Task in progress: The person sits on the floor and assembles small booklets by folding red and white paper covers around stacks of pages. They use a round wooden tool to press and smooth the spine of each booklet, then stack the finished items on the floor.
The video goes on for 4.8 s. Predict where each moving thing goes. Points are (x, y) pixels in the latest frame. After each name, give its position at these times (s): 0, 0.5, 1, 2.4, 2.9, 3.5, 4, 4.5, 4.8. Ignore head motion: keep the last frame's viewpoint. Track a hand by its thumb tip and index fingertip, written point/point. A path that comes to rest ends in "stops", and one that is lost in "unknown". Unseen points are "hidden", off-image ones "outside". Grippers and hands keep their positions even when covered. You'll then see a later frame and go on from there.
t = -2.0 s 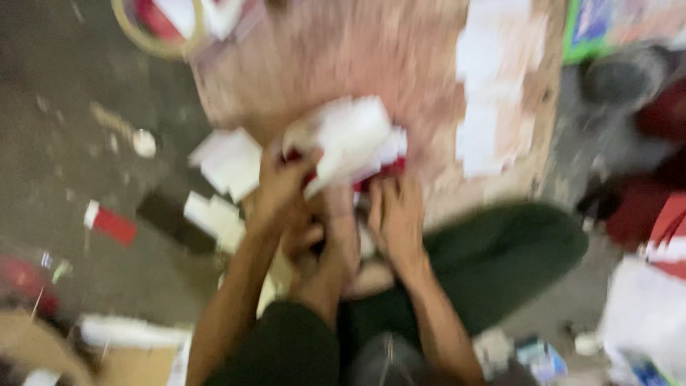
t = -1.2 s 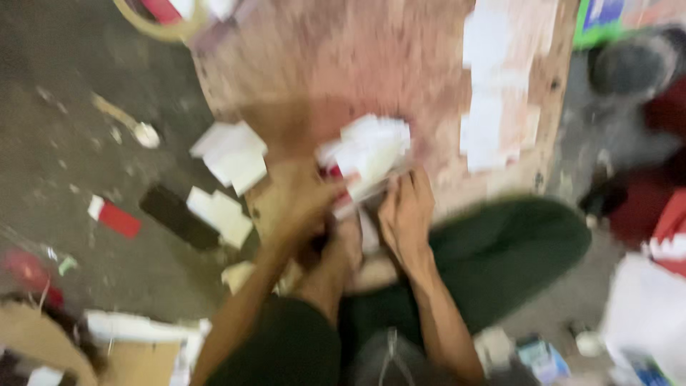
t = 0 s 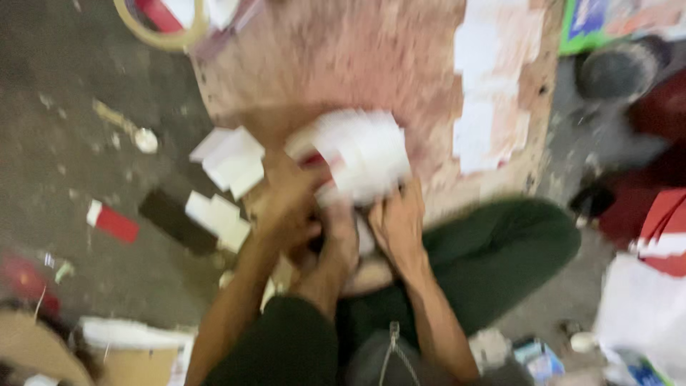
stack of red and white paper covers: (354, 155) (351, 141) (347, 144) (368, 185) (366, 189) (376, 186) (365, 183) (360, 172) (354, 176)
left hand: (360, 204)/(343, 181) (358, 205)/(343, 185) (356, 198)/(342, 178) (359, 185)/(335, 158) (346, 179)/(329, 158) (351, 182)/(329, 158) (363, 184)/(333, 153) (349, 174)/(338, 159) (348, 177)/(335, 157)
right hand: (382, 203)/(386, 193) (382, 199)/(382, 180) (384, 206)/(385, 187) (386, 192)/(389, 171) (382, 205)/(391, 185) (380, 196)/(388, 176) (379, 198)/(387, 180) (384, 208)/(387, 197) (386, 198)/(388, 181)

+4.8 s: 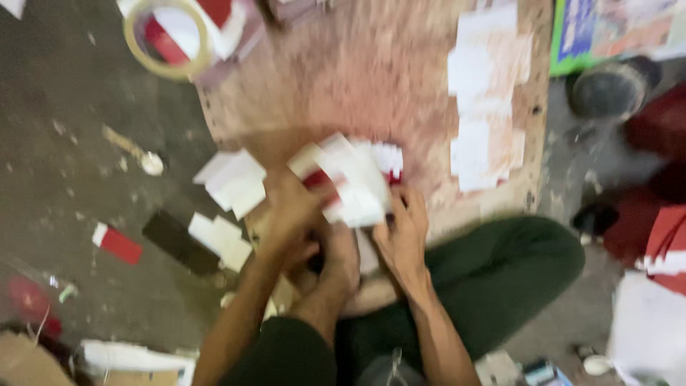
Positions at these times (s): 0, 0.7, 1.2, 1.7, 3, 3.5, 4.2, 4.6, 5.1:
stack of red and white paper covers: (349, 179) (371, 185) (370, 182) (369, 195) (368, 246) (365, 256) (391, 215) (378, 211) (383, 195)
left hand: (343, 180)/(331, 161) (359, 190)/(349, 167) (372, 204)/(368, 159) (379, 200)/(361, 138) (359, 237)/(365, 222) (369, 247)/(370, 220) (393, 248)/(389, 185) (382, 237)/(374, 169) (369, 206)/(356, 196)
right hand: (381, 200)/(382, 183) (388, 203)/(386, 192) (387, 174)/(392, 145) (372, 132)/(377, 110) (379, 251)/(392, 223) (409, 232)/(398, 219) (474, 228)/(438, 178) (372, 273)/(400, 194) (411, 190)/(417, 159)

